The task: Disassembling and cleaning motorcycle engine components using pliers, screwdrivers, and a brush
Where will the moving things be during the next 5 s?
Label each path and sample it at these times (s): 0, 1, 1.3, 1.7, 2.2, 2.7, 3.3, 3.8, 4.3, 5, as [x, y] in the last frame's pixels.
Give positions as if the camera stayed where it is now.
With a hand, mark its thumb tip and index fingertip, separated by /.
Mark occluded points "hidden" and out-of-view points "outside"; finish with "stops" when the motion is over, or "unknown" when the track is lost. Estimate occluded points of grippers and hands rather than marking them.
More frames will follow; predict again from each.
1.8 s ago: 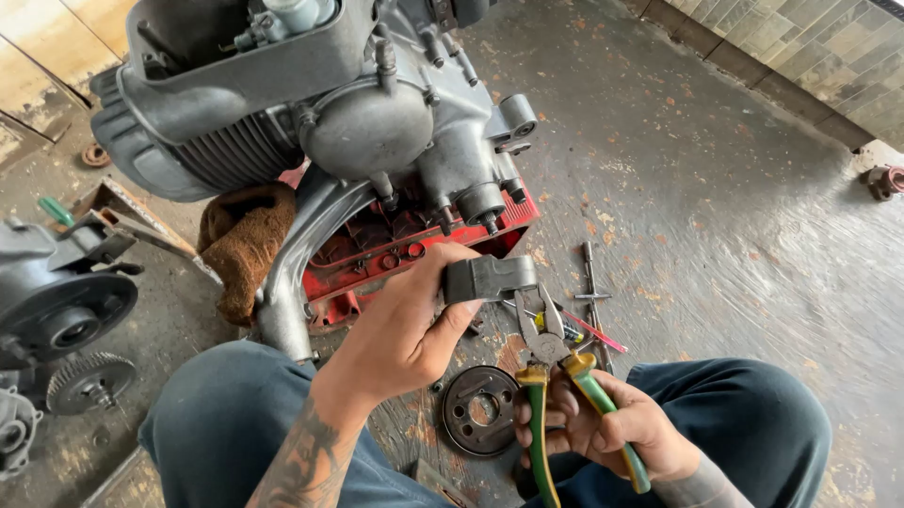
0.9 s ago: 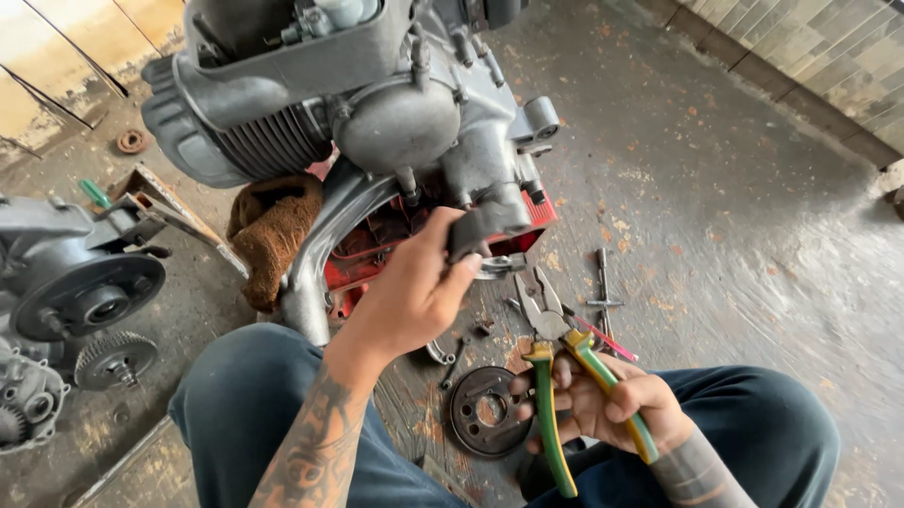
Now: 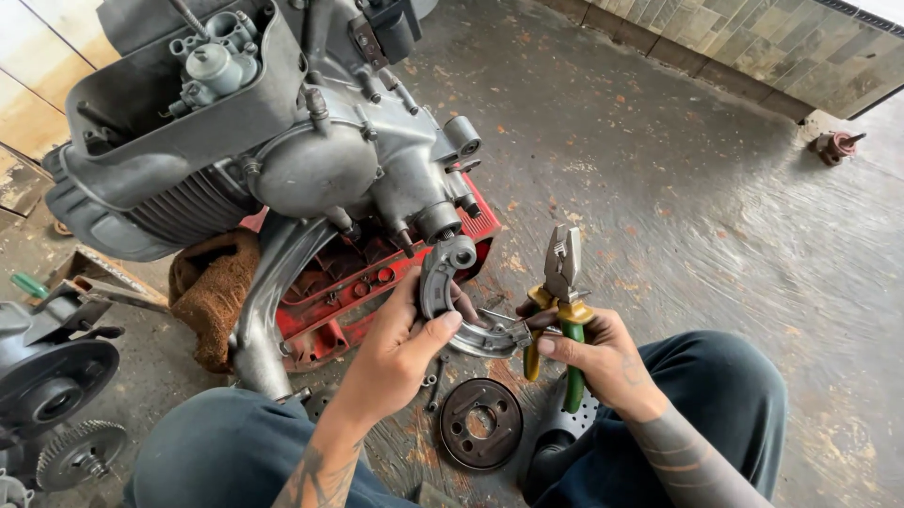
green and yellow pliers: [559, 308] [581, 298] [581, 284] [536, 326] [556, 311] [590, 277] [559, 305] [560, 298] [564, 297] [536, 289]
curved metal brake shoe: [452, 313] [461, 317] [460, 316] [421, 310] [421, 312] [477, 331] [481, 337] [555, 310] [554, 320] [525, 298]
left hand: [450, 321]/[462, 308] [468, 326]/[481, 306] [467, 328]/[477, 307] [439, 315]/[439, 294] [433, 315]/[436, 292] [430, 371]/[443, 331] [430, 374]/[443, 352] [502, 335]/[517, 322] [512, 337]/[529, 325] [448, 312]/[436, 305]
right hand: [544, 345]/[536, 326] [559, 329]/[552, 315] [571, 326]/[556, 296] [546, 379]/[520, 334] [551, 360]/[529, 321] [592, 319]/[586, 298] [565, 335]/[570, 322] [567, 331]/[566, 315] [573, 326]/[572, 315] [548, 320]/[546, 305]

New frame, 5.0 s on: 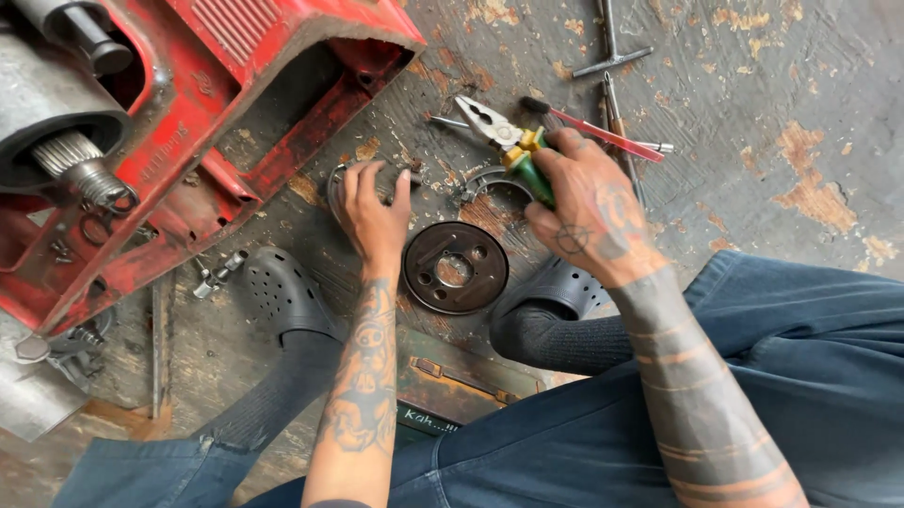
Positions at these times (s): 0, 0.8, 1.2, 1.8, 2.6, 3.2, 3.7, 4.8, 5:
green and yellow pliers: [523, 148] [497, 143] [495, 145] [517, 187] outside hidden hidden hidden hidden
small dark metal clip: hidden hidden [404, 172] [187, 431] hidden hidden outside hidden hidden
left hand: [405, 174]/[387, 165] [419, 176]/[408, 161] [417, 169]/[410, 148] [220, 447]/[197, 402] unknown
right hand: [539, 208]/[540, 175] [512, 201]/[514, 169] [509, 203]/[509, 170] [526, 238]/[507, 190] outside unknown

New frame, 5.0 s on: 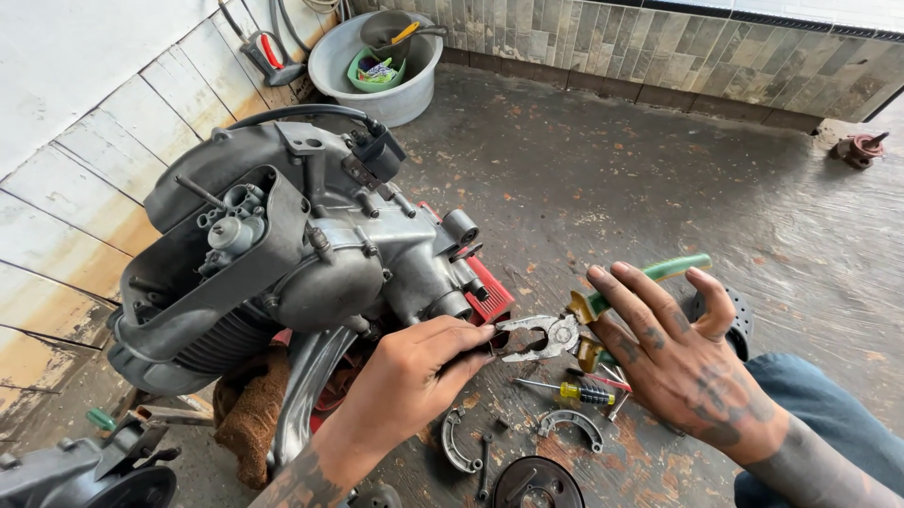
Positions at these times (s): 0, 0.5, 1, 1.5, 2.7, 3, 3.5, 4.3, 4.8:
green and yellow pliers: [590, 329] [595, 333] [597, 333] [597, 334] [601, 340] [599, 340] [600, 340] [602, 336] [585, 380]
right hand: [617, 353]/[592, 319] [616, 359]/[600, 319] [619, 355]/[603, 324] [617, 359]/[609, 332] [627, 370]/[607, 336] [629, 367]/[608, 337] [629, 364]/[608, 337] [621, 356]/[604, 330] [617, 388]/[584, 377]

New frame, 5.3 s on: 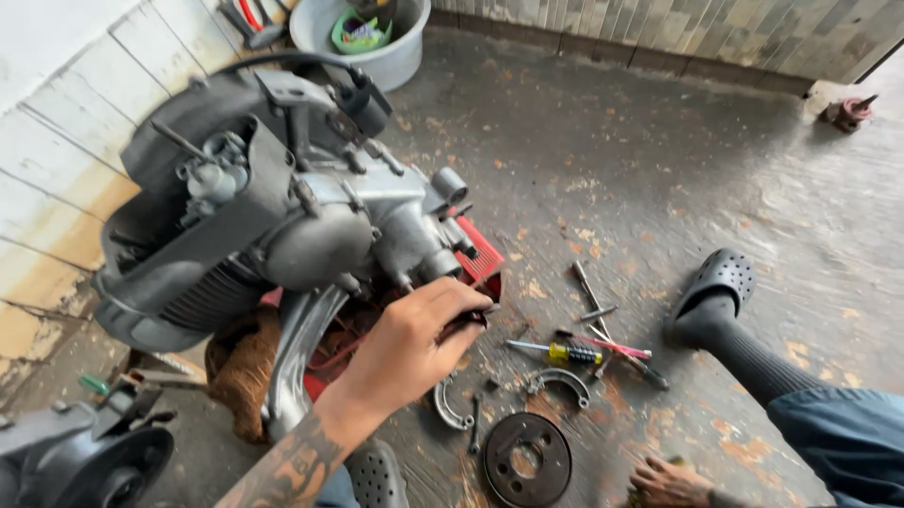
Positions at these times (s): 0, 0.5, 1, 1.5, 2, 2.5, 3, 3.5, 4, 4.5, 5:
green and yellow pliers: [587, 405] [600, 434] stops
curved metal brake shoe: [444, 406] [444, 406] [444, 406] [444, 406] [462, 403] [454, 375] [467, 383] [492, 399] [508, 406] [511, 424] [509, 390]
small dark metal clip: [477, 316] [549, 370] hidden hidden hidden [542, 374] [549, 396] [560, 405] [570, 411] [561, 428] hidden
left hand: [477, 333]/[486, 309] [553, 383]/[548, 369] [556, 398]/[551, 386] [442, 405]/[418, 398] [469, 405]/[454, 390] [446, 407]/[459, 354] [475, 410]/[508, 361] [505, 427]/[529, 388] [519, 432]/[540, 396] [521, 446]/[546, 410] [521, 404]/[539, 359]

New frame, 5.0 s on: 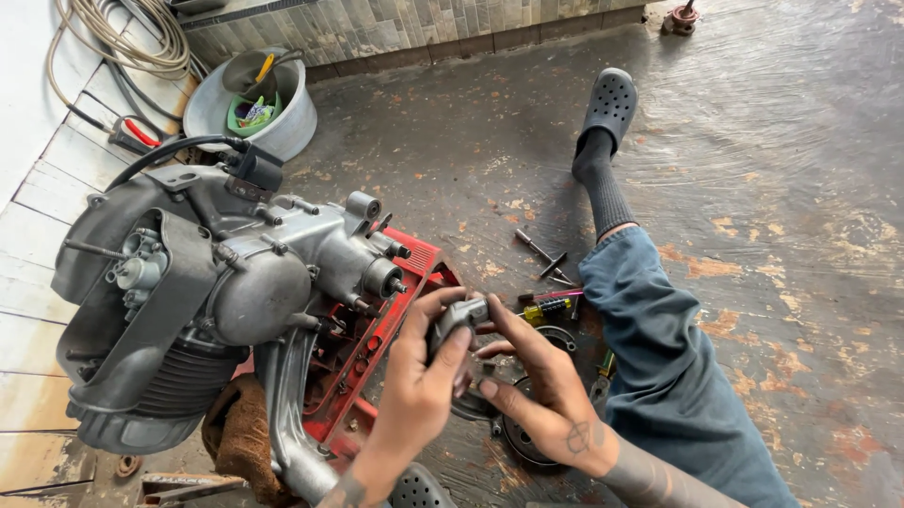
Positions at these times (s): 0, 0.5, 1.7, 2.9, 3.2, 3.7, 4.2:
curved metal brake shoe: [455, 333] [453, 335] [553, 266] [467, 326] stops
short metal cam pin: [489, 365] [489, 365] [489, 365] [489, 365] [488, 357] [487, 344] [488, 346]
left hand: [466, 339]/[468, 296] [466, 356]/[464, 321] [467, 411]/[452, 385] [429, 500]/[416, 478] [428, 506]/[418, 487] outside/[421, 498] outside
right hand: [488, 389]/[486, 300] [510, 328]/[499, 291] [579, 261]/[591, 260] [499, 333]/[490, 318] [497, 338]/[486, 312] [502, 351]/[491, 334] [495, 353]/[496, 339]

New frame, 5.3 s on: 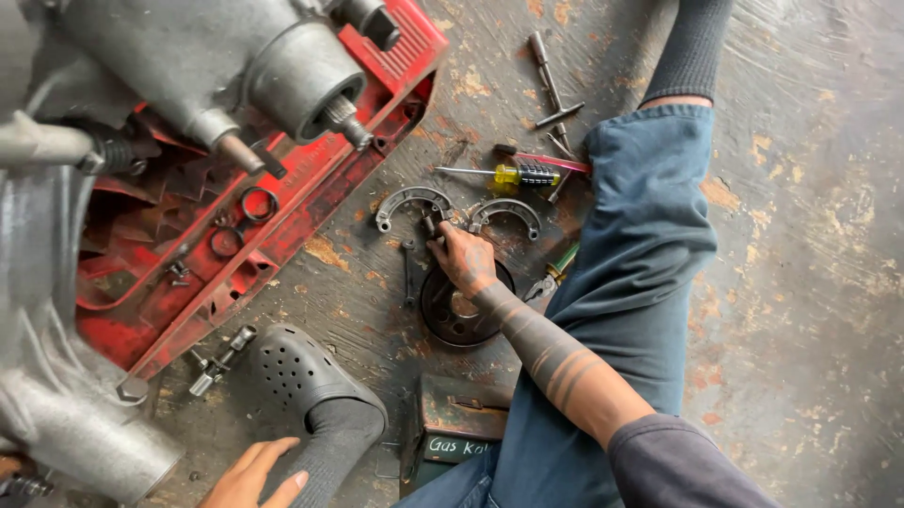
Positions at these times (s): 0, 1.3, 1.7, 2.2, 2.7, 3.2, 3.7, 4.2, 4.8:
short metal cam pin: [432, 227] [427, 265] [447, 278] [450, 309] [457, 303] [486, 289] [473, 298] [467, 301] [472, 282]
left hand: [298, 479]/[293, 442] [362, 481]/[361, 448] [385, 455]/[384, 420] [384, 353]/[368, 278] [349, 336]/[320, 235] [386, 334]/[362, 249] [405, 332]/[382, 246] [413, 311]/[395, 236] [419, 320]/[404, 243]
right hand: [434, 245]/[445, 234] [438, 262]/[447, 256] [451, 278]/[459, 269] [448, 307]/[453, 301] [462, 300]/[464, 291] [481, 287]/[483, 284] [468, 297]/[468, 290] [462, 303]/[465, 296] [468, 280]/[471, 274]

